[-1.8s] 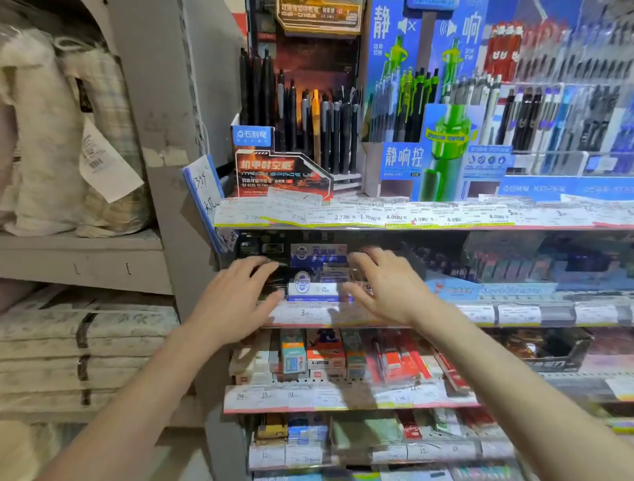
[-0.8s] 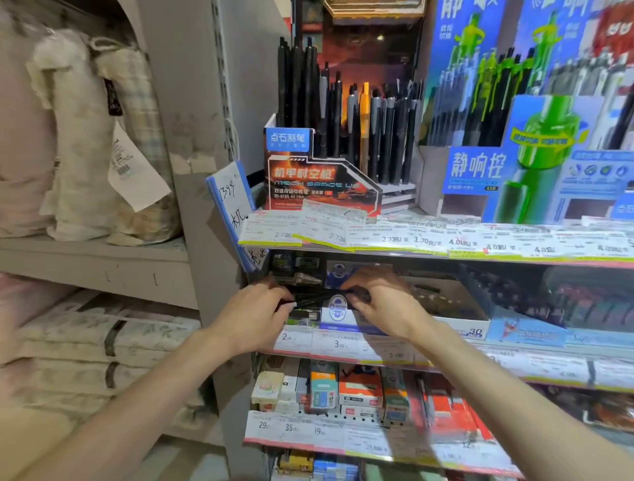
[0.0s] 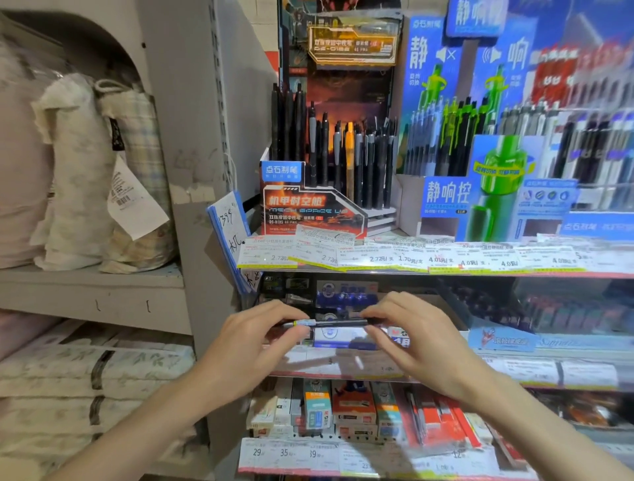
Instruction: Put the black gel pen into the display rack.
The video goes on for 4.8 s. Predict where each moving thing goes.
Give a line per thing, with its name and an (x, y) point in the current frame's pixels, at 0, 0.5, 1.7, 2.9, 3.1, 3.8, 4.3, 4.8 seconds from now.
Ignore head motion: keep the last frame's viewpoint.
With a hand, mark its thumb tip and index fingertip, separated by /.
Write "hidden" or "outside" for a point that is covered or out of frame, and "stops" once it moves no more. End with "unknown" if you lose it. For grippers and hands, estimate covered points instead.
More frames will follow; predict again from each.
black gel pen with grey clip: (332, 322) (361, 211) (369, 159) hidden hidden hidden hidden hidden
left hand: (305, 327)/(311, 320) (344, 199)/(349, 191) (322, 212)/(340, 184) (301, 288)/(302, 258) (297, 347)/(298, 316) (287, 336)/(285, 315) (285, 329)/(284, 311) (287, 313)/(287, 294)
right hand: (368, 328)/(363, 316) (353, 217)/(344, 199) (369, 147)/(372, 145) (386, 279)/(393, 254) (391, 346)/(391, 321) (356, 311)/(351, 305) (338, 310)/(327, 305) (354, 304)/(347, 301)

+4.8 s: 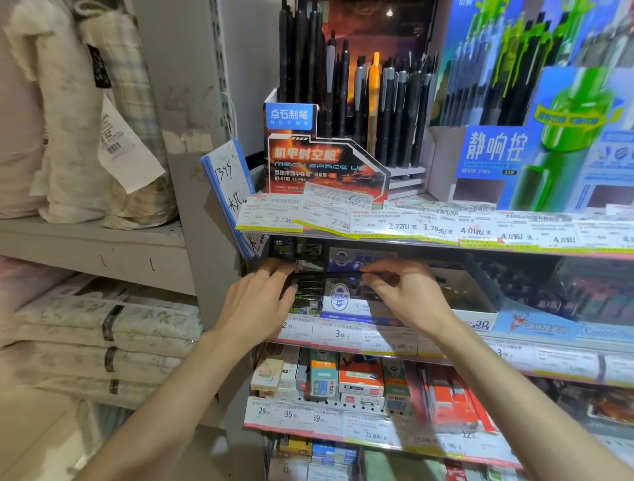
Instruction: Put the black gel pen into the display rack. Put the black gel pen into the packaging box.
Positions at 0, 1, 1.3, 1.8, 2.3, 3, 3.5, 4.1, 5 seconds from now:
black gel pen with grey clip: (327, 275) (375, 283) (394, 222) (413, 137) (411, 105) (394, 109) (386, 115) hidden hidden
left hand: (293, 280)/(295, 260) (321, 283)/(331, 266) (350, 219)/(357, 207) (354, 148)/(362, 129) (353, 169)/(364, 135) (350, 171)/(363, 136) (343, 170)/(357, 133) (347, 181)/(353, 145) (339, 365)/(338, 324)
right hand: (368, 276)/(360, 271) (399, 289)/(393, 277) (381, 224)/(372, 208) (411, 141)/(411, 135) (408, 67)/(415, 68) (391, 81)/(397, 83) (382, 124)/(389, 117) (378, 147)/(401, 119) (428, 388)/(447, 350)

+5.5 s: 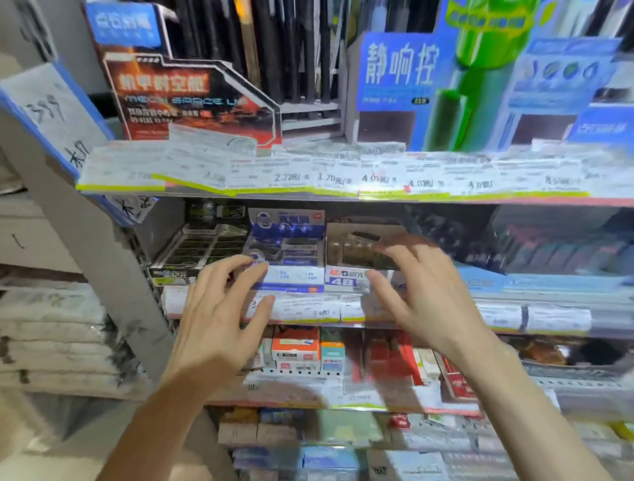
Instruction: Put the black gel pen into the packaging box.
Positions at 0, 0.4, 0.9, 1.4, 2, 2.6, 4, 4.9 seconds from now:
small black wrapped eraser: (365, 236) (370, 247) (362, 238) (237, 239) (209, 264) (213, 261) (208, 260) (215, 262)
left hand: (267, 299)/(264, 267) (257, 294)/(257, 270) (237, 291)/(239, 264) (182, 290)/(188, 266) (180, 286)/(184, 266) (186, 285)/(186, 267) stops
right hand: (374, 272)/(385, 258) (356, 259)/(351, 258) (348, 246)/(348, 245) (235, 236)/(233, 234) (203, 261)/(207, 264) (234, 244)/(227, 230) (214, 249)/(207, 250) (219, 238)/(219, 241)

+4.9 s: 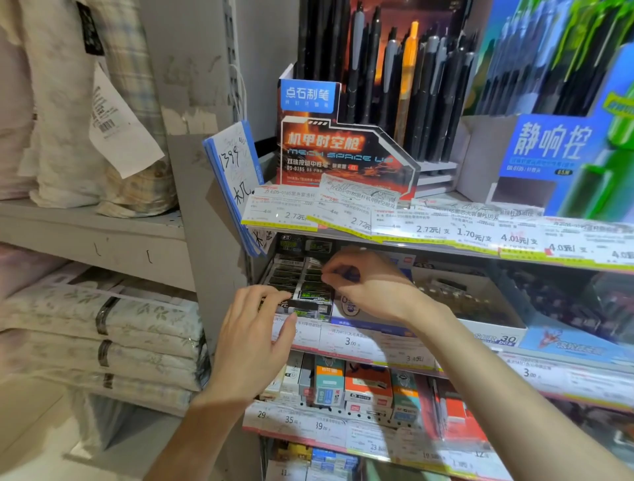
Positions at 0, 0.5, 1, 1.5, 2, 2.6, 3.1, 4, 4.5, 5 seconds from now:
small black wrapped eraser: hidden (383, 281) (380, 272) (312, 281) (318, 282) hidden hidden hidden hidden hidden
small black wrapped eraser: (452, 285) (452, 285) (452, 285) (452, 285) (452, 285) (453, 284) (454, 283) (315, 269) (317, 274) (316, 278)
right hand: (324, 273)/(320, 275) (364, 288)/(362, 285) (365, 278)/(358, 275) (321, 273)/(312, 275) (312, 287)/(319, 294) (418, 282)/(412, 281) (450, 287)/(439, 282) (321, 267)/(312, 266) (312, 274)/(307, 276) (312, 284)/(311, 264)

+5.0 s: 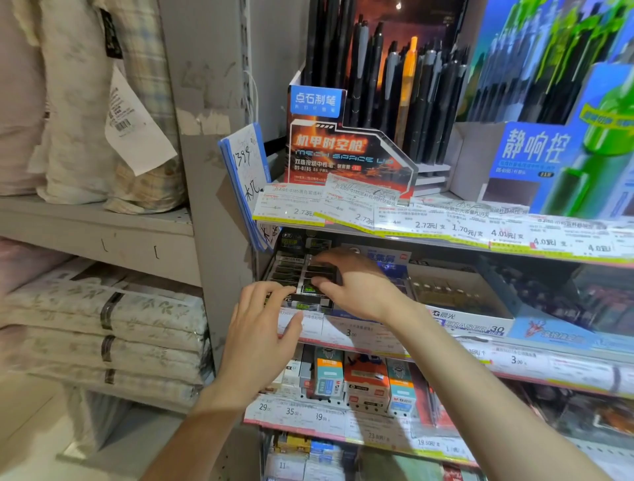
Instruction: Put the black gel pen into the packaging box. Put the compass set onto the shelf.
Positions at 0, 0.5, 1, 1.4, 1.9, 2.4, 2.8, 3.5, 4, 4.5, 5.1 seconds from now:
compass set in red and clear plastic pack: (439, 409) (439, 409) (439, 409) (439, 409) (464, 404) (474, 403) (484, 421) outside outside outside (570, 463)
left hand: (298, 314)/(291, 291) (295, 367)/(295, 333) (323, 453)/(319, 411) (414, 448)/(405, 416) (447, 431)/(432, 420) (443, 427)/(432, 408) (460, 417)/(436, 405) outside outside outside outside/(552, 458)
right hand: (314, 278)/(313, 260) (365, 361)/(378, 324) outside/(437, 450) (506, 467)/(519, 435) (480, 411)/(484, 394) (505, 415)/(496, 386) (526, 457)/(520, 401) outside outside outside outside/(584, 473)

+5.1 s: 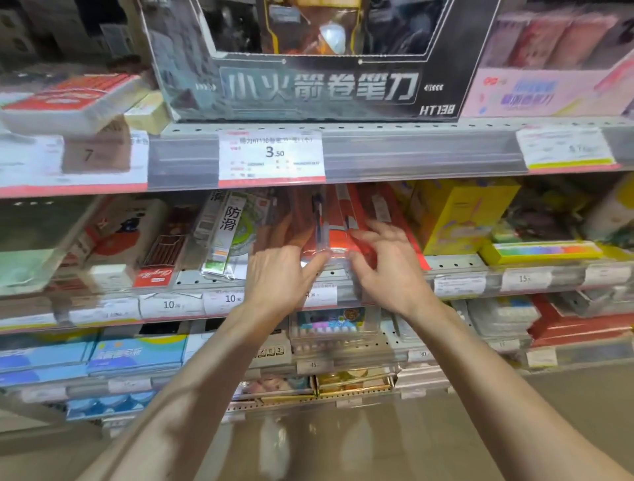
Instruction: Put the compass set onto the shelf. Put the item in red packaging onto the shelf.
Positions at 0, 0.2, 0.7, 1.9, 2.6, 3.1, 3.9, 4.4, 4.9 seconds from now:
compass set in red and clear plastic pack: (332, 223) (333, 226) (317, 240) stops
red pencil box: (79, 99) (79, 99) (79, 99) (83, 88) outside outside (157, 275) (142, 257) (150, 243)
left hand: (329, 250)/(312, 224) (325, 250)/(313, 219) (291, 277)/(278, 251) outside/(32, 90) outside outside (100, 310)/(115, 277) (116, 303)/(121, 268) (111, 315)/(132, 275)
right hand: (353, 252)/(355, 234) (348, 254)/(354, 238) (385, 272)/(392, 246) (72, 84)/(109, 101) (30, 229)/(27, 181) outside (186, 320)/(152, 312) (138, 301)/(129, 281) (145, 277)/(152, 265)

